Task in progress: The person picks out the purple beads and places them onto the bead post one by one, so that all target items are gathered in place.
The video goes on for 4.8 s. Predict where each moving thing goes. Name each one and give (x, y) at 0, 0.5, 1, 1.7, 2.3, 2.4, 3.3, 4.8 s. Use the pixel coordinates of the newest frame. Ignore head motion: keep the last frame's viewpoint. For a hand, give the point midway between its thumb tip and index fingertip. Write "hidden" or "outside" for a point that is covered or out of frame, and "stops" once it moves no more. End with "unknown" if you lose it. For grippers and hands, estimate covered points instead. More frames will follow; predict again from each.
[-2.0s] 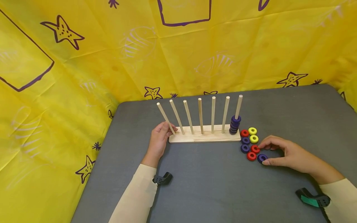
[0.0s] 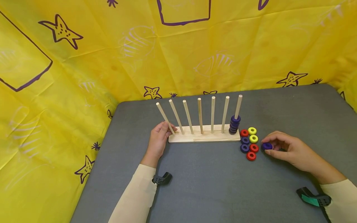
purple ring bead: (267, 146) (268, 144) (268, 142) (267, 138) (261, 131) (261, 130) (255, 117) (242, 95)
right hand: (265, 148) (265, 147) (265, 145) (264, 142) (260, 135) (259, 134) (254, 122) (242, 99)

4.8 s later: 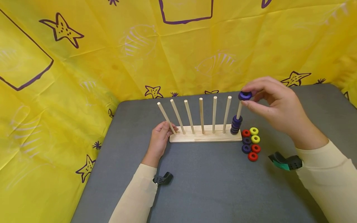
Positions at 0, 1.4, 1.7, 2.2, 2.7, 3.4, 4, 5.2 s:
purple ring bead: (245, 95) (238, 115) stops
right hand: (244, 100) (244, 102) (248, 100) (265, 95) (263, 109) (256, 129) (249, 141) (245, 140)

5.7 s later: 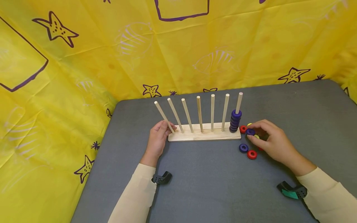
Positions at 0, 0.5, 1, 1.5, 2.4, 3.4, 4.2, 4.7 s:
purple ring bead: (250, 132) (253, 130) (254, 129) (255, 128) (258, 114) (253, 97) (244, 93) (242, 94)
right hand: (248, 134) (250, 133) (251, 132) (252, 131) (257, 118) (250, 99) (242, 96) (240, 97)

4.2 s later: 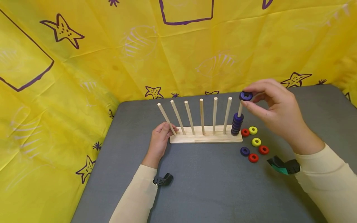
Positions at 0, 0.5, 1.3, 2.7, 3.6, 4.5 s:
purple ring bead: (246, 96) (244, 97) (239, 113) stops
right hand: (245, 99) (243, 100) (243, 103) (268, 108) (248, 140) (243, 149)

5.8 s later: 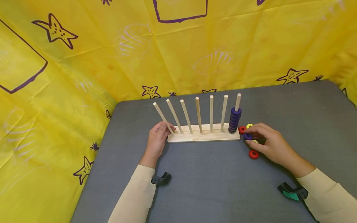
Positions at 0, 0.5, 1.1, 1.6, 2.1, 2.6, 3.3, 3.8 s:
purple ring bead: (248, 136) (249, 136) (251, 133) (252, 131) (252, 126) (253, 120) (246, 103) (243, 97)
right hand: (244, 139) (245, 139) (247, 137) (249, 135) (250, 130) (251, 124) (244, 107) (240, 101)

